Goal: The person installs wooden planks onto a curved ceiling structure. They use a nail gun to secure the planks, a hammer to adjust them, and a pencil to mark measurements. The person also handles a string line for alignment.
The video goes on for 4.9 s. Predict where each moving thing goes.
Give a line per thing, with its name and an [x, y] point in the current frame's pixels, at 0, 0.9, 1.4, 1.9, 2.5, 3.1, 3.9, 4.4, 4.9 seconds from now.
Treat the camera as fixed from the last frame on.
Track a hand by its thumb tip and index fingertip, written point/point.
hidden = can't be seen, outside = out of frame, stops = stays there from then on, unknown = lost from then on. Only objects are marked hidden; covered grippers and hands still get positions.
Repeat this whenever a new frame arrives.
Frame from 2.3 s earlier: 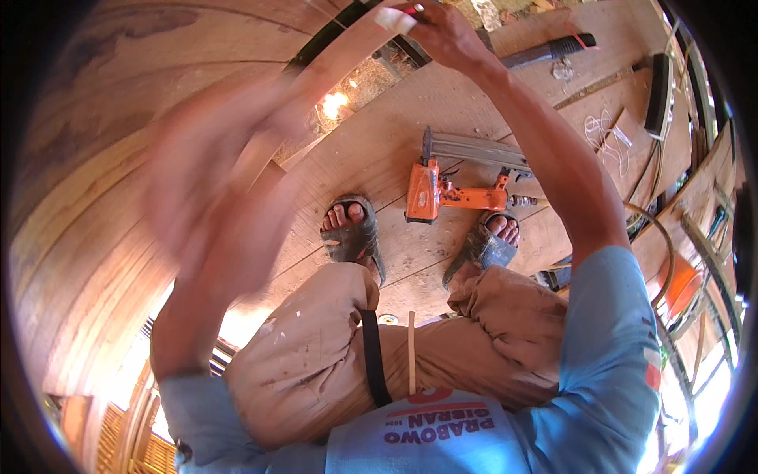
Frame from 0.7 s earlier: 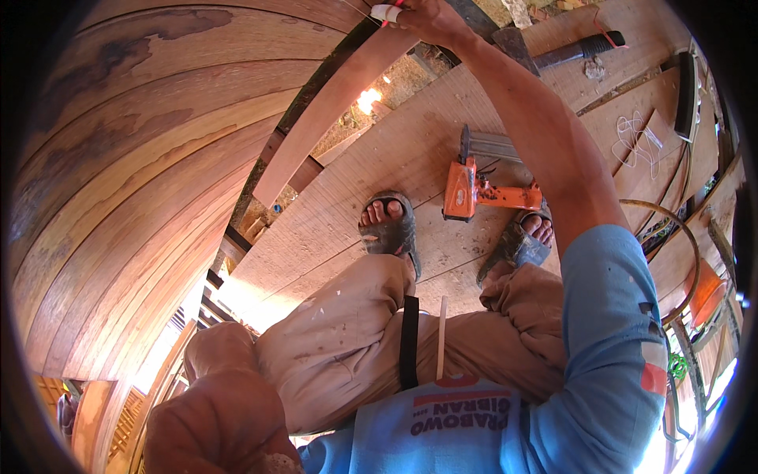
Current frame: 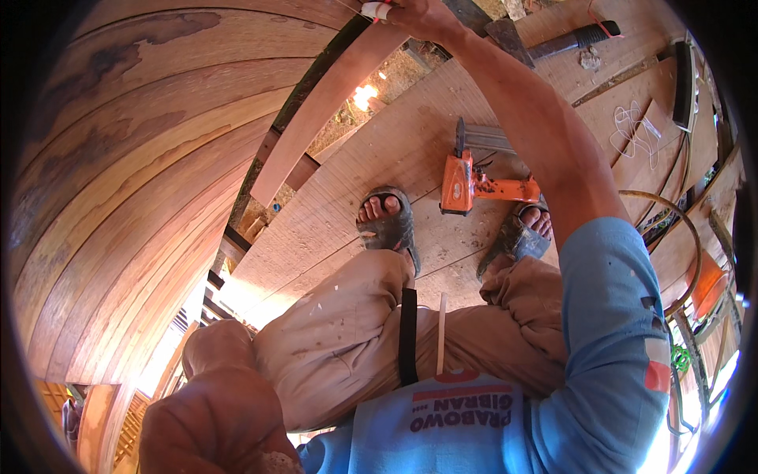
red pencil: [381, 9] [381, 12] [371, 13] [377, 13] [383, 11] [551, 98] [563, 107] stops
thin white string line: [346, 6] [351, 7] [340, 14] [351, 10] [358, 7] outside outside [169, 30] [38, 177]
left hand: outside outside outside outside outside [343, 29]/[336, 22] outside/[341, 11] [209, 24]/[257, 40] unknown
right hand: [367, 5]/[388, 15] [368, 4]/[390, 16] [358, 4]/[384, 14] [362, 4]/[385, 13] [363, 4]/[383, 9] [532, 91]/[556, 105] [571, 109]/[578, 113] [526, 78]/[531, 79] [400, 48]/[403, 38]

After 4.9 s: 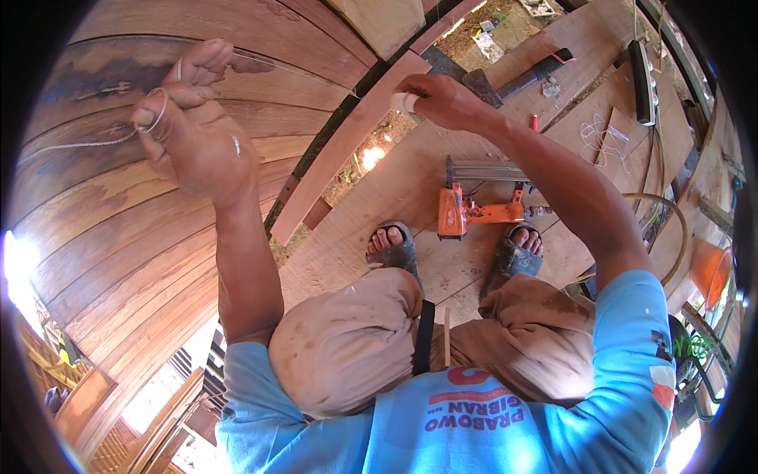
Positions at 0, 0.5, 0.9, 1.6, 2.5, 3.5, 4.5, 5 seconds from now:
thin white string line: [160, 101] [127, 109] [173, 138] [208, 114] [359, 51] [362, 70] [348, 81] [273, 82]
metal plumb bob: hidden hidden [358, 94] hidden hidden hidden [390, 145] [449, 174]
left hand: [134, 115]/[193, 94] [84, 183]/[143, 129] [114, 235]/[172, 193] [327, 152]/[326, 150] [376, 92]/[372, 92] [400, 100]/[393, 101] [395, 144]/[386, 153] [451, 121]/[455, 143]
right hand: [398, 99]/[400, 93] [350, 102]/[359, 80] [340, 112]/[358, 116] [346, 103]/[349, 101] [366, 72]/[360, 77] [364, 95]/[376, 96] [404, 92]/[407, 89] [511, 95]/[498, 76]

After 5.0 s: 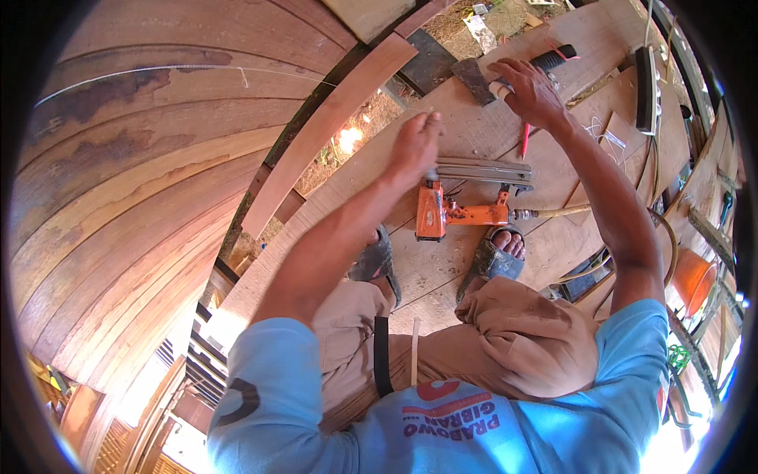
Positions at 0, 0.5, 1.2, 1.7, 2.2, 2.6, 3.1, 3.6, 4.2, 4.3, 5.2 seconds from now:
black-handled hatchet: [512, 76] [513, 83] [560, 94] [578, 109] [516, 105] [449, 113] [440, 106] [439, 109] [448, 110] [455, 110] [574, 122]
thin white string line: [240, 69] [283, 45] [449, 70] [336, 2] [343, 22] [346, 15] [351, 10] [354, 12] [359, 14] [357, 13] outside
metal plumb bob: [431, 173] [490, 157] [499, 152] [504, 149] stops
left hand: [436, 114]/[439, 137] [493, 111]/[498, 125] [512, 89]/[519, 103] [508, 99]/[482, 98] [431, 58]/[431, 55] [431, 64]/[433, 60] [429, 64]/[436, 59] [433, 61]/[437, 59] [434, 62]/[435, 58] [434, 61]/[435, 57] [523, 159]/[520, 149]
right hand: [505, 89]/[493, 67] [533, 91]/[515, 68] [566, 104]/[570, 85] [578, 116]/[569, 106] [506, 113]/[500, 107] [433, 111]/[436, 119] [428, 105]/[433, 106] [427, 107]/[431, 108] [437, 105]/[438, 103] [444, 104]/[445, 104] [564, 139]/[575, 131]

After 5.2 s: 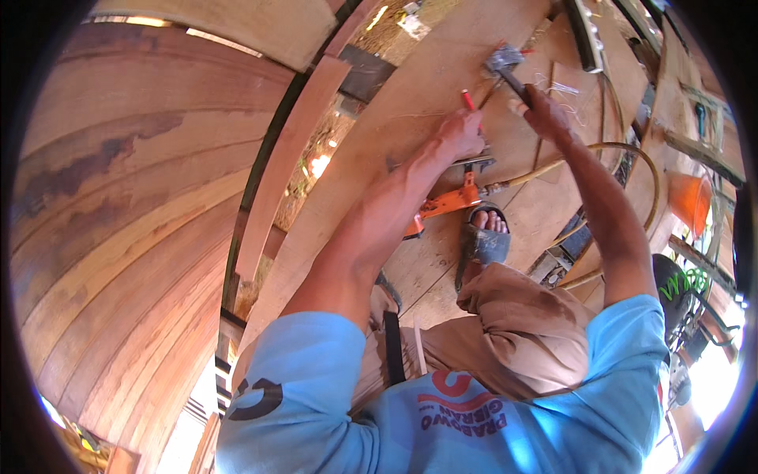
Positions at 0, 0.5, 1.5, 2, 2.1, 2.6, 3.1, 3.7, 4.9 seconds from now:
black-handled hatchet: [516, 84] [502, 86] [522, 92] [535, 106] stops
thin white string line: [207, 52] [165, 59] [165, 59] hidden hidden hidden hidden hidden hidden
left hand: [476, 136]/[472, 127] [476, 132]/[463, 123] [645, 33]/[623, 15] unknown
right hand: [510, 103]/[520, 92] [507, 106]/[516, 100] [529, 55]/[526, 59] [680, 177]/[643, 199] [707, 264]/[670, 282] [679, 421]/[683, 403] unknown

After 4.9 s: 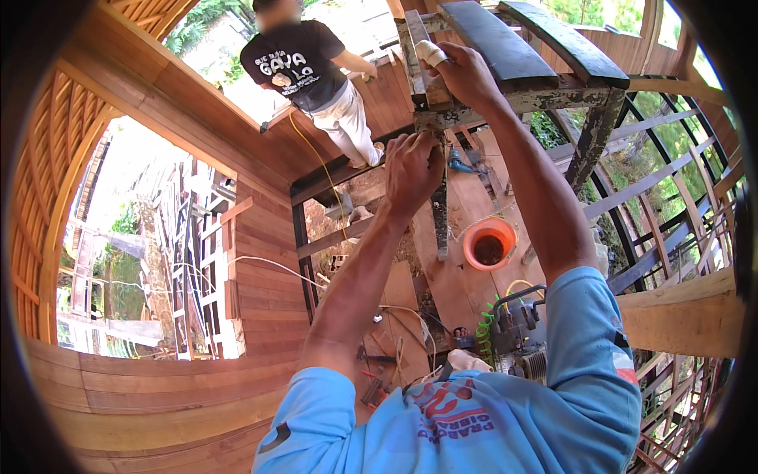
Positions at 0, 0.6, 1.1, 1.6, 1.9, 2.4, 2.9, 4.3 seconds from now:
left hand: [433, 148]/[432, 144] [443, 144]/[441, 136] [454, 143]/[452, 136] [443, 151]/[440, 152] [414, 158]/[414, 157] [420, 155]/[418, 152] [437, 149]/[434, 147] [424, 137]/[422, 137]

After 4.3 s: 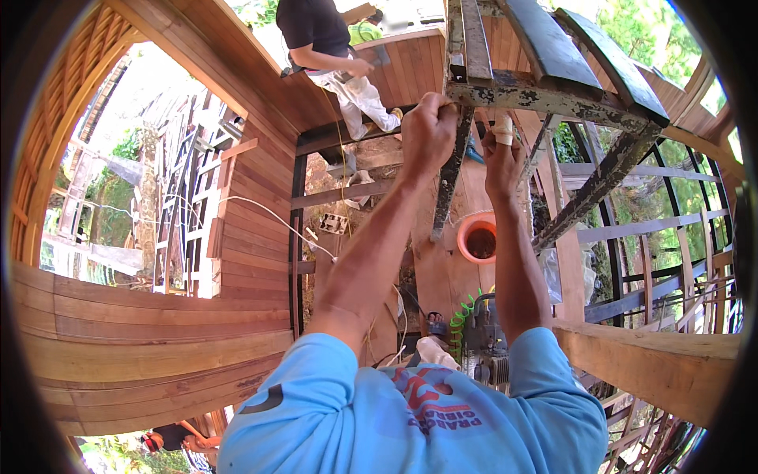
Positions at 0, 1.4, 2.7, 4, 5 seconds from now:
left hand: [453, 110]/[450, 109] [470, 122]/[464, 116] [460, 114]/[459, 115] [486, 116]/[483, 118] [474, 109]/[477, 113]
right hand: [499, 124]/[486, 141] [509, 128]/[510, 127] [514, 117]/[503, 132] [483, 85]/[493, 86] [518, 65]/[511, 57]

